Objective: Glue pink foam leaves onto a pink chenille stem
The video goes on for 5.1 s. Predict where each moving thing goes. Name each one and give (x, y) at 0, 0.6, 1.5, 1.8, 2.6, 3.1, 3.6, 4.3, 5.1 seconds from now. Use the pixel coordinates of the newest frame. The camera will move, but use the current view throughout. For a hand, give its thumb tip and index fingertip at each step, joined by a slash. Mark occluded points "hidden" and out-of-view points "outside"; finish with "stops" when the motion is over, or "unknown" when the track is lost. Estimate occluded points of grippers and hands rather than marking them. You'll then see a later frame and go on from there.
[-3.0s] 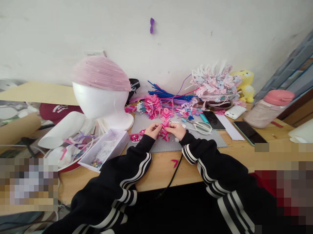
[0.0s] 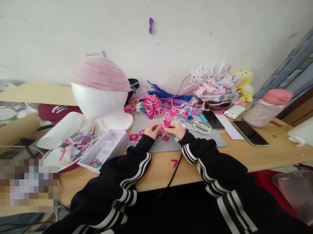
right hand: (163, 129)/(166, 131) (162, 132)/(164, 131) (163, 129)/(166, 132) (164, 128)/(167, 131) (163, 126)/(165, 129) (164, 127)/(164, 130) (165, 126)/(166, 125) (167, 128)/(167, 131) (167, 125)/(166, 124)

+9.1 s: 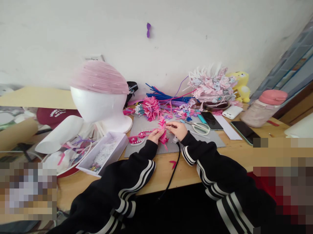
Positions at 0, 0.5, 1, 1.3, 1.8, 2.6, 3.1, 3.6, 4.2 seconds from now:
pink chenille stem with pink leaves: (162, 125) (156, 127) (151, 126) (152, 127) (178, 116) (192, 105) (186, 104) (158, 103) hidden
left hand: (164, 130)/(162, 134) (157, 124)/(156, 126) unknown
right hand: (166, 127)/(165, 126) (168, 124)/(167, 124) (160, 136)/(161, 138) (160, 133)/(162, 140) (178, 116)/(174, 120) (187, 112)/(183, 115) (183, 113)/(179, 117) (162, 103)/(163, 109) (156, 109)/(158, 111)

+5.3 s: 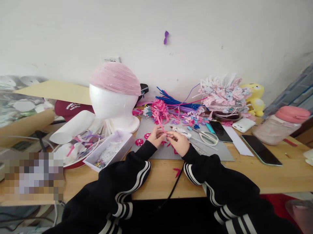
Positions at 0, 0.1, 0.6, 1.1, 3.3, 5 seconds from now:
short pink chenille stem with loop: (160, 124) (160, 122) (170, 116) (137, 119) hidden hidden
bundle of blue and purple chenille stems: (177, 104) (177, 104) (177, 104) (177, 104) (174, 95) (170, 96)
left hand: (165, 134)/(164, 128) (167, 136)/(166, 132) (156, 129)/(158, 132) (144, 120)/(151, 125) unknown
right hand: (168, 138)/(165, 135) (168, 138)/(165, 135) (173, 133)/(172, 129) (173, 137)/(174, 143) (179, 100)/(182, 97) (176, 99)/(179, 103)

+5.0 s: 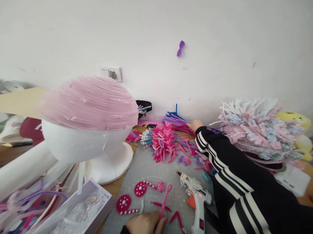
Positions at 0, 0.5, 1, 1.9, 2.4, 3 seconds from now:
long pink chenille stem: hidden hidden hidden (185, 117) (192, 107) (205, 86)

